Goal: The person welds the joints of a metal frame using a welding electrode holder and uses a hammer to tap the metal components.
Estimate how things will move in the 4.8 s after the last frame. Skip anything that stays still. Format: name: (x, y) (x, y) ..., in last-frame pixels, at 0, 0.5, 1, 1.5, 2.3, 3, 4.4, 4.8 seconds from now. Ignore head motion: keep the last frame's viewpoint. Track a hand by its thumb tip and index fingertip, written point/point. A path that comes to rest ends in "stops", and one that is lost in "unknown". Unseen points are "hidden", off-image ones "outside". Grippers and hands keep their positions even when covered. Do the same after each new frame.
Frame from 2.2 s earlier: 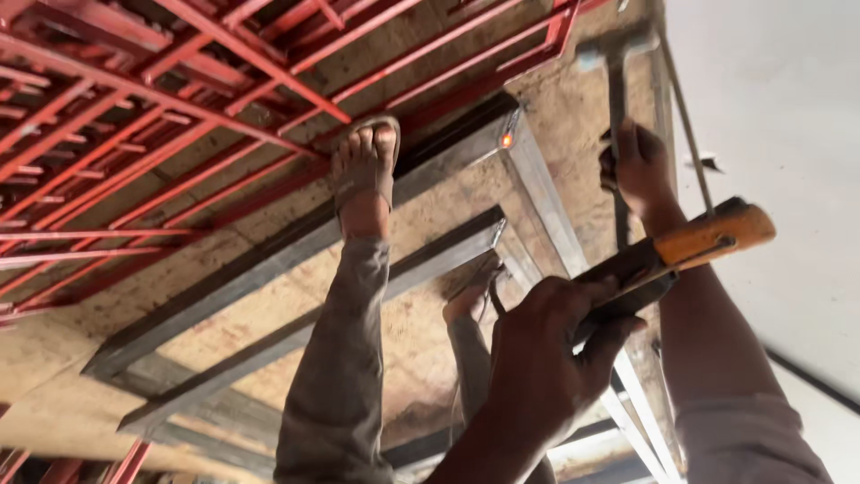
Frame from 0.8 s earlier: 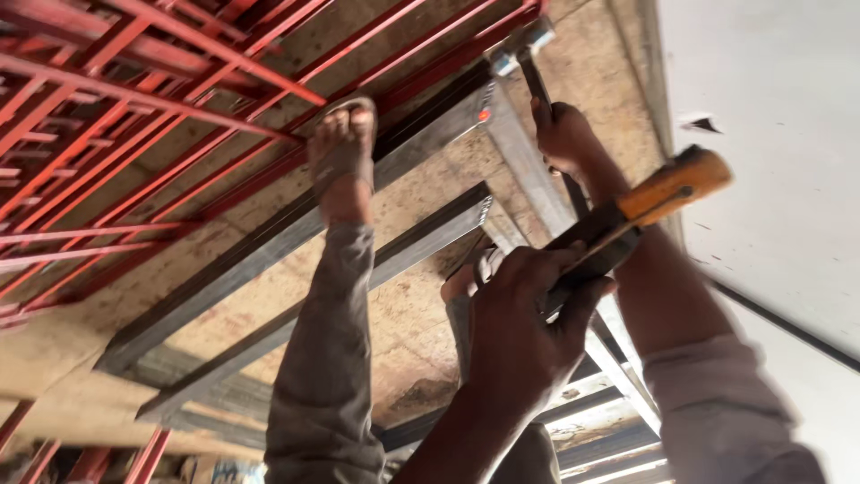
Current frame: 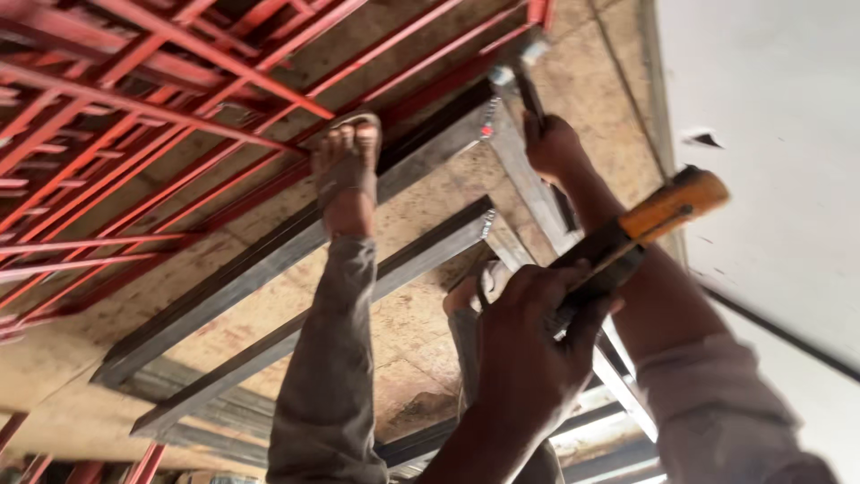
hammer with metal head and dark handle: (531, 102) (560, 65) (580, 106) (527, 148) stops
orange and black welding electrode holder: (622, 235) (624, 231) (640, 237) (642, 244) (573, 211) (566, 211) (575, 213) (574, 211)
thin spare welding rod: (618, 254) (616, 253) (624, 250) (586, 219) (521, 234) (505, 234) stops
left hand: (612, 299)/(580, 268) (612, 297)/(582, 266) (629, 303)/(591, 271) (621, 295)/(612, 284) (559, 279)/(541, 259) (549, 275)/(543, 266) stops
right hand: (531, 96)/(538, 124) (556, 82)/(564, 109) (574, 117)/(577, 135) (614, 335)/(644, 256) (562, 259)/(617, 212) (543, 268)/(605, 213) (559, 264)/(615, 218) (559, 264)/(615, 219)

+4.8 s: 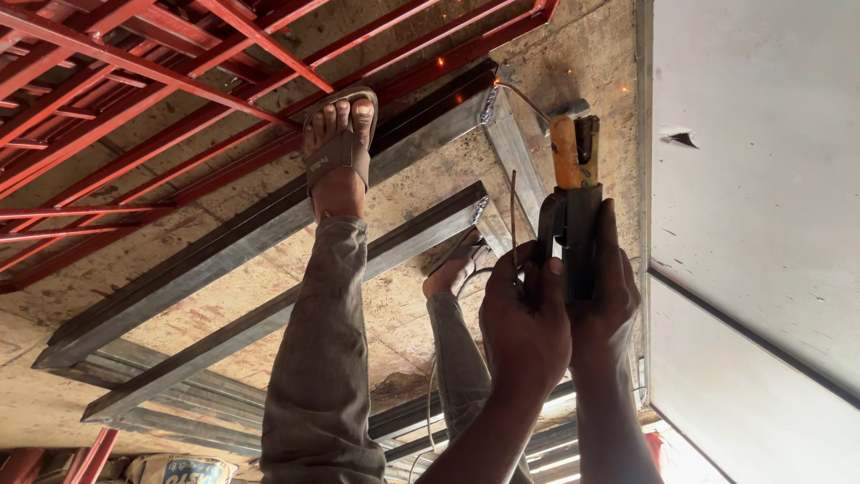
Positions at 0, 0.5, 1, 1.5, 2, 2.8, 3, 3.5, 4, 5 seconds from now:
orange and black welding electrode holder: (578, 202) (582, 195) (591, 201) (576, 189) (577, 179) (586, 187) (586, 182) (587, 186) (582, 186) (588, 180)
thin spare welding rod: (513, 223) (521, 217) (528, 221) (523, 215) (524, 208) (522, 213) (523, 208) (521, 212) (520, 212) (534, 210)
left hand: (557, 262)/(545, 251) (561, 259)/(541, 242) (565, 261)/(541, 241) (560, 259)/(538, 233) (566, 254)/(543, 231) (569, 253)/(549, 236) (570, 253)/(549, 237) (571, 255)/(552, 239) (571, 256)/(550, 240) (574, 253)/(546, 227)
right hand: (560, 253)/(616, 212) (563, 247)/(619, 204) (567, 249)/(622, 206) (557, 244)/(614, 194) (571, 237)/(619, 184) (570, 240)/(625, 188) (567, 240)/(626, 188) (568, 240)/(626, 189) (560, 248)/(622, 191) (566, 235)/(623, 182)

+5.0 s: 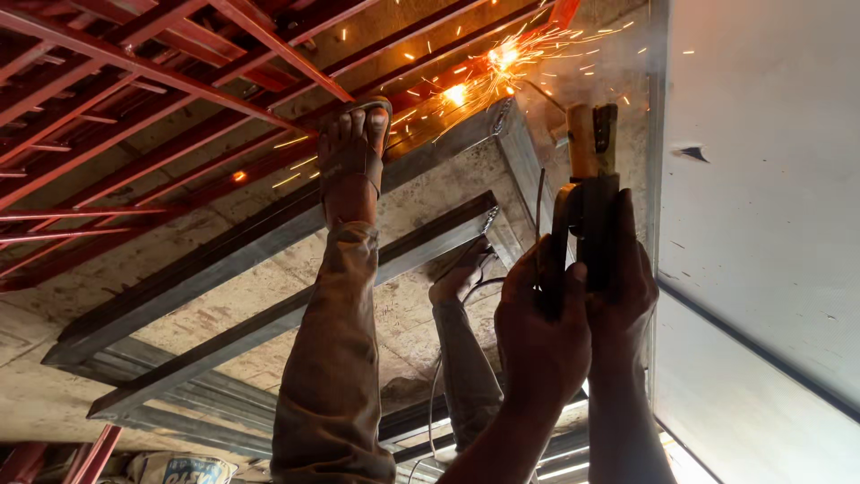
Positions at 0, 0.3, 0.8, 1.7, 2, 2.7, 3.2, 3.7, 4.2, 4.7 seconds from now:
orange and black welding electrode holder: (593, 192) (585, 187) (588, 188) (590, 183) (588, 187) (584, 184) (584, 181) stops
right hand: (570, 246)/(627, 196) (579, 238)/(623, 191) (575, 242)/(628, 194) (574, 240)/(627, 191) (553, 253)/(622, 191) (568, 243)/(624, 187) (573, 237)/(623, 187) (566, 241)/(621, 185) stops

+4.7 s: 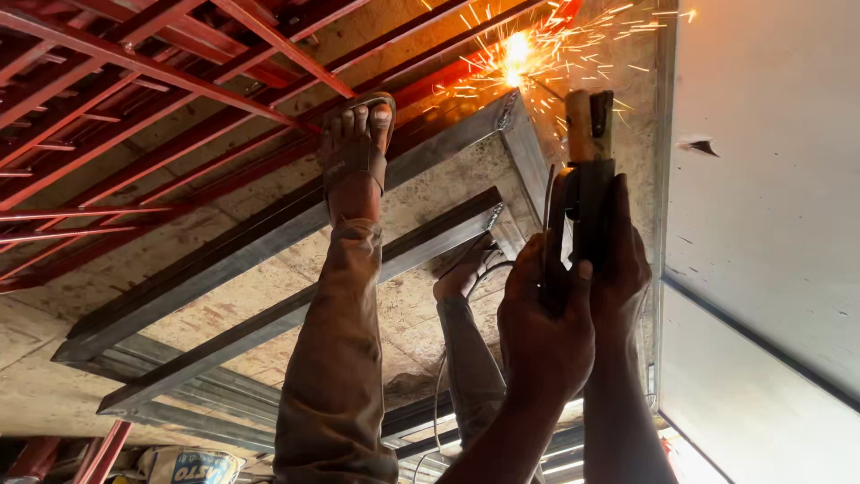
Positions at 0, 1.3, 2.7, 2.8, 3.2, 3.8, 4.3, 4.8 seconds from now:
thin spare welding rod: (547, 216) (551, 217) (541, 220) (542, 218) (534, 219) (540, 222) (536, 221) (526, 223)
left hand: (585, 264)/(544, 234) (595, 266)/(554, 234) (593, 257)/(575, 255) (592, 256)/(575, 257) (589, 254)/(572, 255) (595, 259)/(579, 258) (591, 259)/(578, 264) (579, 257)/(570, 271)
right hand: (569, 235)/(625, 184) (569, 231)/(629, 177) (563, 236)/(643, 177) (557, 238)/(640, 178) (570, 237)/(633, 178) (564, 227)/(627, 176) (577, 230)/(631, 180) (562, 246)/(635, 186)

